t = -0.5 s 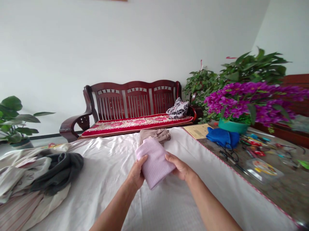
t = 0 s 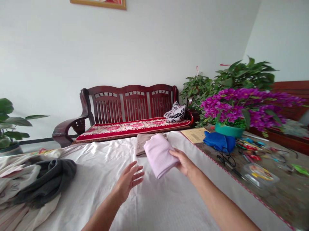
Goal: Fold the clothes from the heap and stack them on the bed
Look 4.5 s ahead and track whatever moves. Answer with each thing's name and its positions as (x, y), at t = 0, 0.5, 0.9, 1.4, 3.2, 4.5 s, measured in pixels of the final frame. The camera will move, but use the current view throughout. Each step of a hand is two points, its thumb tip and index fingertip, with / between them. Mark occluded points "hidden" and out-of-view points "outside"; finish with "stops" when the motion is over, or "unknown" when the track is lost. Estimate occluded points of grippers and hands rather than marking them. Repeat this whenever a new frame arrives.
lilac garment: (160, 155) (180, 138) (179, 135) (177, 139) stops
folded taupe garment: (143, 142) (143, 142) (143, 142) (147, 136) (127, 143) (127, 143)
left hand: (139, 164)/(138, 162) (133, 176)/(133, 170) (135, 179)/(138, 176) (134, 182)/(139, 180) unknown
right hand: (169, 151)/(166, 149) (186, 132)/(187, 130) (168, 144)/(167, 136) (153, 142)/(148, 139) (150, 170)/(143, 166) (151, 115)/(152, 117)

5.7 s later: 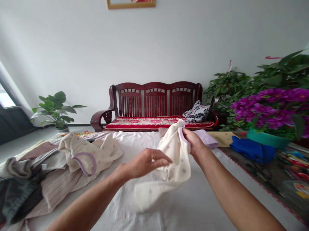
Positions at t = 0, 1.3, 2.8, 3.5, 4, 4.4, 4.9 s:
folded taupe garment: (163, 133) (163, 133) (163, 133) (171, 132) (174, 132) stops
cream patterned shirt with purple collar: (173, 160) (157, 149) (155, 176) (157, 170) (156, 169) (156, 171) (157, 171)
left hand: (167, 156)/(169, 156) (130, 122)/(128, 125) (147, 160)/(146, 152) stops

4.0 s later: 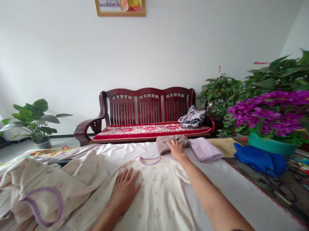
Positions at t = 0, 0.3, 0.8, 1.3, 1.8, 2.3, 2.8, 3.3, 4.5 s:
cream patterned shirt with purple collar: (151, 196) (152, 198) (152, 199) (153, 211) (152, 214) (153, 215) (153, 211) (152, 216) (150, 214)
left hand: (139, 183)/(138, 171) (138, 183)/(138, 172) (138, 183)/(139, 172) (137, 222)/(143, 197) (96, 205)/(104, 191) (90, 190)/(101, 179) (112, 197)/(122, 183) (139, 225)/(147, 201) (139, 223)/(147, 202)
right hand: (173, 147)/(167, 141) (188, 150)/(184, 140) (199, 150)/(196, 145) (177, 184)/(172, 173) (202, 175)/(197, 169) (212, 178)/(213, 172) (216, 173)/(219, 173) (180, 156)/(180, 147) (146, 164)/(143, 163)

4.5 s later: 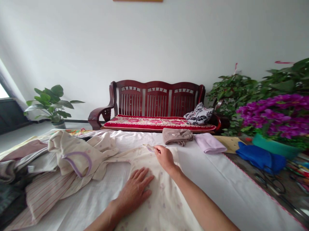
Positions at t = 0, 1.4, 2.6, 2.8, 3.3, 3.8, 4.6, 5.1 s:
left hand: (148, 191)/(155, 177) (126, 153)/(125, 151) (143, 157)/(147, 154) (144, 161)/(148, 154) (142, 153)/(146, 151) (143, 147)/(144, 148) (148, 160)/(149, 152) (147, 167)/(150, 157)
right hand: (155, 149)/(152, 148) (162, 167)/(159, 158) (160, 178)/(153, 166) (164, 164)/(161, 165) (178, 150)/(176, 157) (176, 155)/(176, 155) (167, 161)/(167, 153) (182, 155)/(180, 155)

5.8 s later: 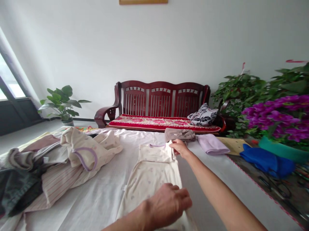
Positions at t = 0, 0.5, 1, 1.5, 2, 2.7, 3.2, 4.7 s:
cream patterned shirt with purple collar: (154, 180) (146, 182) (141, 184) (143, 185) (140, 185) (143, 165) (147, 152) (212, 131)
left hand: (182, 205)/(183, 207) (134, 205)/(139, 210) (119, 204)/(125, 209) (150, 196)/(151, 173) (120, 199)/(133, 200) (136, 176)/(139, 173) (140, 150)/(139, 150) (155, 157)/(153, 155)
right hand: (169, 147)/(169, 145) (143, 146)/(144, 141) (140, 145)/(141, 142) (141, 157)/(141, 150) (164, 208)/(156, 211) (154, 154)/(155, 158) (161, 146)/(160, 142) (216, 135)/(215, 133)

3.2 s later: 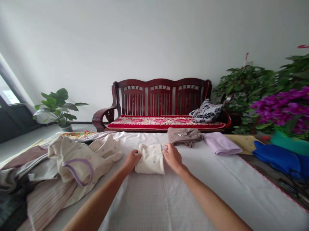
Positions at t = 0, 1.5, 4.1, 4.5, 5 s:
cream patterned shirt with purple collar: (151, 159) (219, 130) (232, 142) stops
cream patterned shirt with purple collar: (83, 158) (83, 158) hidden (140, 167) (156, 143)
left hand: (142, 154)/(141, 154) (160, 163)/(157, 160) unknown
right hand: (165, 149)/(163, 145) (226, 133)/(224, 131) (167, 146)/(163, 128) (165, 142)/(163, 143) (196, 113)/(193, 112)

